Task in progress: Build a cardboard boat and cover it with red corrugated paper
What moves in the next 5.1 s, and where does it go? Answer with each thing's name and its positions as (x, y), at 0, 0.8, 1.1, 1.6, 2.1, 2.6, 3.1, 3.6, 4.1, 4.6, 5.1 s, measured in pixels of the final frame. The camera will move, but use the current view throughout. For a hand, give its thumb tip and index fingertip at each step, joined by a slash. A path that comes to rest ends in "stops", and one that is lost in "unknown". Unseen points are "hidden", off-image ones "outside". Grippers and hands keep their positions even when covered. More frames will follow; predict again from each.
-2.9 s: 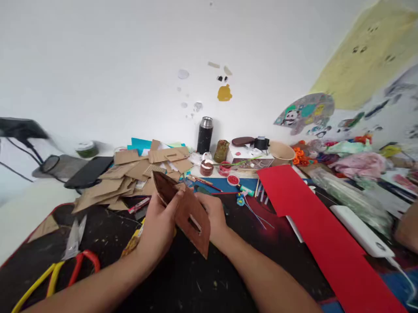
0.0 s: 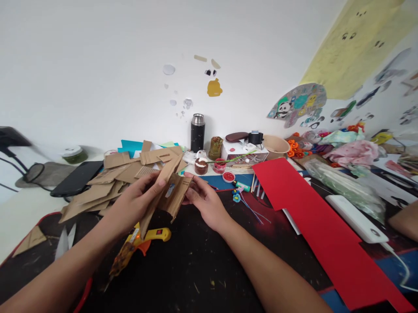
cardboard boat with brown canopy: (165, 191) (159, 194) (160, 201) (162, 205) (162, 205) (163, 204) (162, 206) (165, 195) (171, 187) (166, 187) (163, 181)
left hand: (173, 178)/(172, 174) (164, 174)/(163, 177) (170, 182)/(173, 181) (173, 189)/(174, 181) (172, 189)/(173, 182) (170, 187)/(173, 184) (173, 193)/(176, 190) (167, 179)/(168, 172) (168, 181)/(170, 169) (182, 190)/(173, 178) (169, 182)/(162, 170)
right hand: (183, 190)/(182, 174) (187, 185)/(184, 185) (181, 190)/(190, 202) (177, 195)/(190, 207) (179, 191)/(188, 204) (181, 189)/(185, 203) (181, 190)/(184, 203) (194, 178)/(189, 175) (182, 191)/(175, 180) (169, 201)/(172, 187) (181, 197)/(174, 180)

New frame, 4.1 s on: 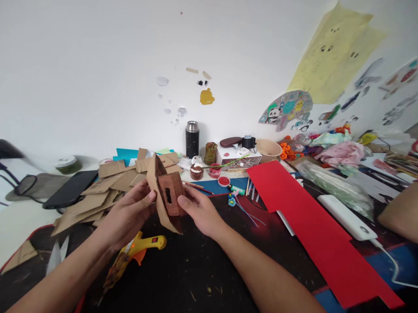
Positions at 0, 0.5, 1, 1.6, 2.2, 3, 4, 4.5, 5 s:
cardboard boat with brown canopy: (165, 194) (161, 194) (158, 189) (161, 193) (159, 195) (161, 186) (159, 180) (168, 191) (168, 192)
left hand: (162, 188)/(165, 176) (176, 197)/(168, 185) (162, 189)/(157, 178) (158, 184)/(152, 176) (159, 184)/(152, 176) (136, 172)/(152, 170) (147, 178)/(150, 173) (161, 186)/(165, 184) (155, 185)/(165, 186)
right hand: (176, 197)/(170, 187) (164, 208)/(167, 194) (175, 204)/(169, 187) (166, 207)/(163, 195) (167, 206)/(165, 199) (183, 190)/(178, 182) (203, 176)/(200, 176) (184, 187)/(187, 198) (186, 187)/(190, 200)

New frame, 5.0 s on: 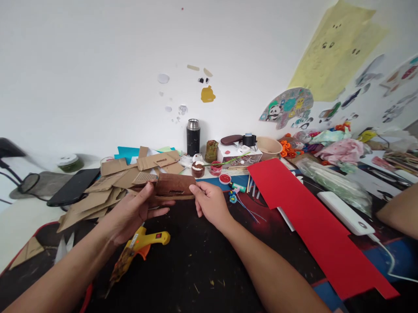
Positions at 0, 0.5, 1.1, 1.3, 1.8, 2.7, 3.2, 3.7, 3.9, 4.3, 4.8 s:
cardboard boat with brown canopy: (171, 189) (170, 189) (170, 190) (170, 190) (170, 190) (169, 190) (170, 189) (164, 180) (162, 177) (155, 176) (155, 172)
left hand: (158, 182)/(167, 183) (160, 184)/(166, 184) (163, 185)/(167, 186) (166, 184)/(168, 186) (164, 182)/(167, 187) (163, 186)/(166, 186) (163, 185)/(168, 184) (154, 176)/(159, 177) (148, 177)/(155, 173) (132, 176)/(145, 168) (143, 172)/(146, 170)
right hand: (188, 185)/(192, 197) (187, 187)/(193, 201) (186, 188)/(194, 202) (187, 188)/(191, 200) (184, 193)/(190, 201) (184, 193)/(192, 202) (185, 190)/(189, 199) (195, 179)/(190, 182) (197, 177)/(192, 181) (201, 175)/(196, 183) (199, 176)/(192, 183)

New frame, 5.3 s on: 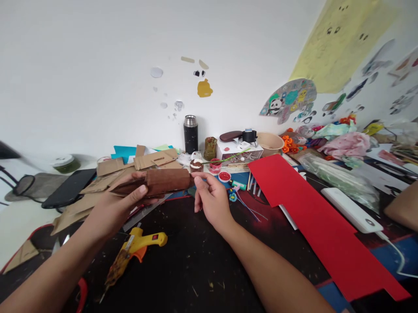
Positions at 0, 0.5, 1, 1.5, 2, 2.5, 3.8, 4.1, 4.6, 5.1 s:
cardboard boat with brown canopy: (160, 183) (163, 188) (166, 192) (154, 175) (162, 181) (171, 180) (168, 194) (170, 194) stops
left hand: (149, 184)/(149, 177) (158, 196)/(154, 182) (161, 202)/(158, 184) (141, 175)/(145, 171) (146, 175)/(153, 177) (130, 176)/(155, 173) (156, 197)/(157, 187) (157, 195)/(157, 186) (160, 193)/(160, 185) (152, 184)/(153, 187)
right hand: (194, 175)/(190, 177) (188, 178)/(188, 189) (189, 177)/(191, 189) (196, 172)/(191, 182) (188, 181)/(187, 184) (198, 172)/(194, 185) stops

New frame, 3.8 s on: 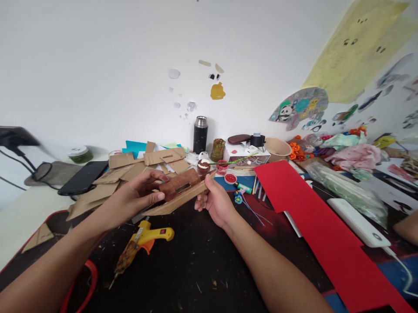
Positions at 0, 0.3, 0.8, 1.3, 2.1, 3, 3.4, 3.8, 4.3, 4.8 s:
cardboard boat with brown canopy: (179, 190) (180, 191) (181, 190) (183, 189) (187, 193) (178, 191) (174, 180) (184, 188) (183, 190) (180, 193)
left hand: (169, 193)/(168, 183) (170, 191)/(168, 183) (173, 189)/(171, 182) (166, 179)/(165, 183) (175, 183)/(184, 184) (167, 182)/(175, 183) (168, 184)/(168, 172) (179, 201)/(177, 177) (181, 200)/(178, 179) (184, 205)/(180, 182)
right hand: (207, 174)/(200, 186) (207, 173)/(201, 187) (208, 171)/(202, 186) (208, 172)/(203, 185) (206, 173)/(202, 186) (206, 176)/(197, 189) (203, 177)/(187, 181) (198, 185)/(186, 187) (193, 187)/(184, 191) (188, 191)/(182, 193)

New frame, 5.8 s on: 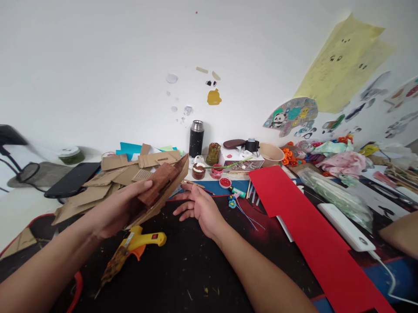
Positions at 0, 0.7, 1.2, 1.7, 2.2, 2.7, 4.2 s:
cardboard boat with brown canopy: (161, 187) (161, 193) (164, 196) (169, 201) (170, 198) (175, 196) (154, 184)
left hand: (157, 177)/(172, 178) (155, 177)/(175, 184) (161, 183)/(174, 187) (167, 191)/(173, 191) (172, 191)/(173, 185) (177, 194)/(175, 184) (148, 174)/(153, 174)
right hand: (192, 183)/(179, 187) (194, 181)/(179, 188) (194, 183)/(180, 191) (191, 185)/(182, 193) (188, 187)/(179, 193) (177, 196)/(177, 196) (138, 261)/(149, 238)

